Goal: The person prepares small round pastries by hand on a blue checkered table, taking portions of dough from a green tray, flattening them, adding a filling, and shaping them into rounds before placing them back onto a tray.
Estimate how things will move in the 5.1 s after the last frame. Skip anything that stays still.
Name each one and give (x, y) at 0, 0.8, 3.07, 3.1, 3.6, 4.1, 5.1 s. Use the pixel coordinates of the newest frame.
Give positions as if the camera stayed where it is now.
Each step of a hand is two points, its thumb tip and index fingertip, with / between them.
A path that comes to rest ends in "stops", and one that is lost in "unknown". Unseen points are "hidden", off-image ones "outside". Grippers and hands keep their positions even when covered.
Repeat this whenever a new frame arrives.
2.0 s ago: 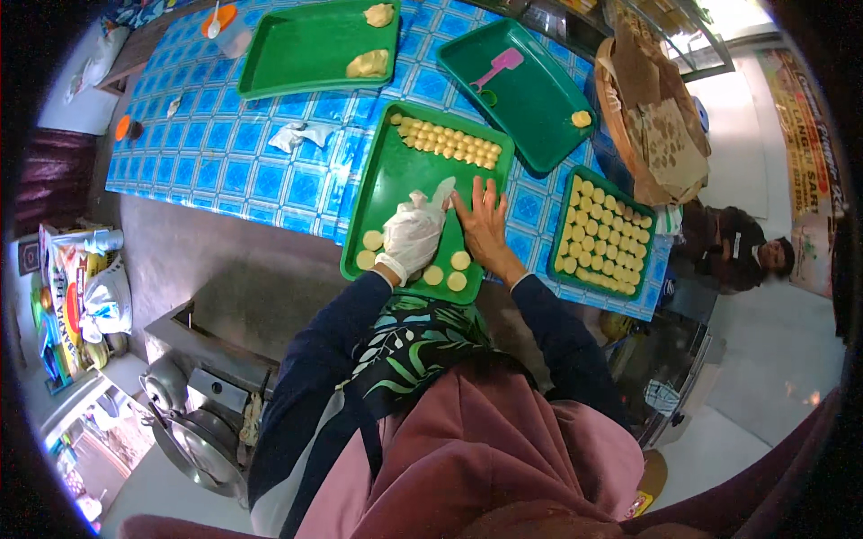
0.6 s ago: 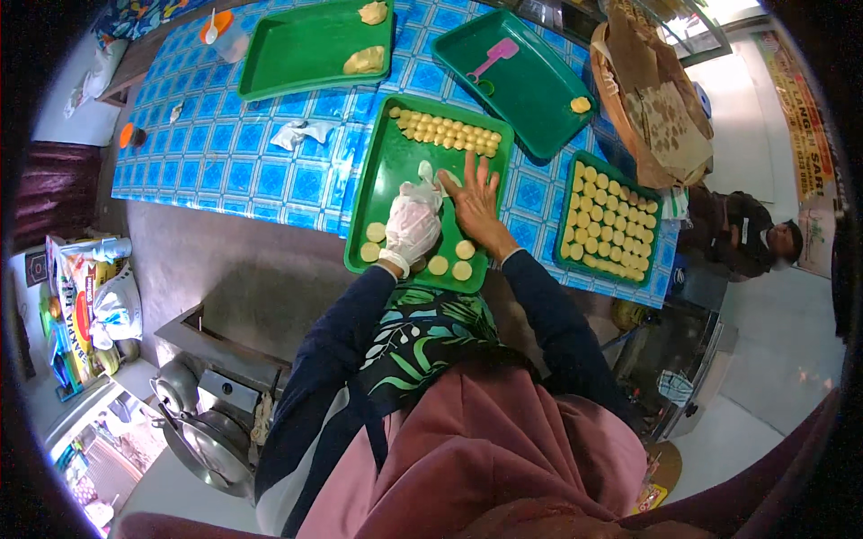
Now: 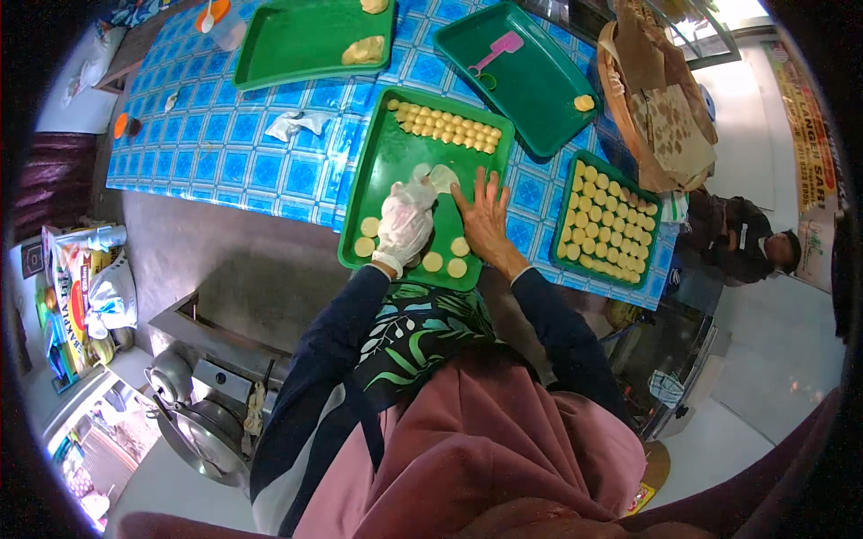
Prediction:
small stack of yellow filling: (584, 102) (584, 102) (567, 111) (566, 111) (554, 94) (556, 115) (539, 132)
left hand: (425, 207)/(430, 183) (437, 188)/(432, 189) (433, 182)/(422, 189) (433, 182)/(423, 189) (432, 185)/(421, 191) (433, 184)/(420, 191) (441, 177)/(429, 187)
right hand: (468, 211)/(453, 185) (569, 123)/(571, 110) (567, 111)/(563, 106) (567, 111)/(563, 106) (547, 99)/(546, 86) (557, 112)/(554, 109) (536, 137)/(533, 120)

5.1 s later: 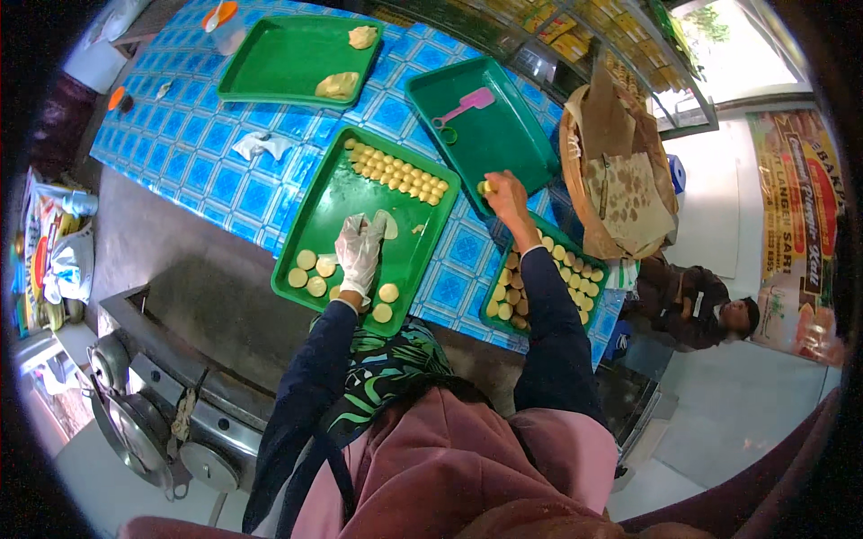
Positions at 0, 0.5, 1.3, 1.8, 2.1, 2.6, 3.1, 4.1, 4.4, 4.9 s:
thin flattened dough wrapper: (386, 225) (386, 225) (386, 225) (386, 225) (380, 223) (381, 219) (379, 222) (385, 250) (385, 254) (378, 261)
yellow filling disc: (484, 187) (484, 184) (384, 218) (387, 223) (384, 222) (384, 216) (383, 222) (389, 249) (389, 252) (382, 259)
left hand: (381, 221)/(368, 229) (373, 222)/(364, 223) (373, 226)/(363, 216) (362, 217)/(363, 218) (371, 243)/(368, 241) (382, 218)/(385, 213) (379, 218)/(376, 211) (397, 255)/(391, 256) (400, 262)/(387, 256) (375, 239)/(382, 229)
right hand: (485, 192)/(486, 174) (486, 185)/(492, 167) (388, 229)/(394, 213) (386, 232)/(392, 220) (385, 227)/(388, 218) (397, 218)/(393, 214) (393, 221)/(393, 222) (402, 253)/(401, 242) (406, 255)/(399, 248) (410, 256)/(388, 240)

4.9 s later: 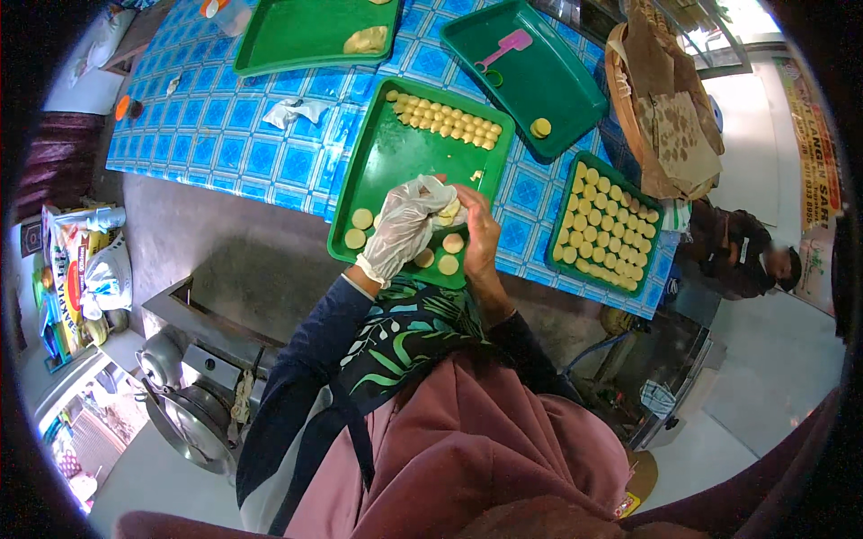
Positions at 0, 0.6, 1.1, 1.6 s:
left hand: (441, 189)/(446, 178) (449, 219)/(448, 204) (436, 200)/(439, 191) (440, 194)/(444, 196)
right hand: (480, 204)/(453, 189) (454, 185)/(442, 172) (452, 199)/(452, 190) (451, 194)/(447, 186)

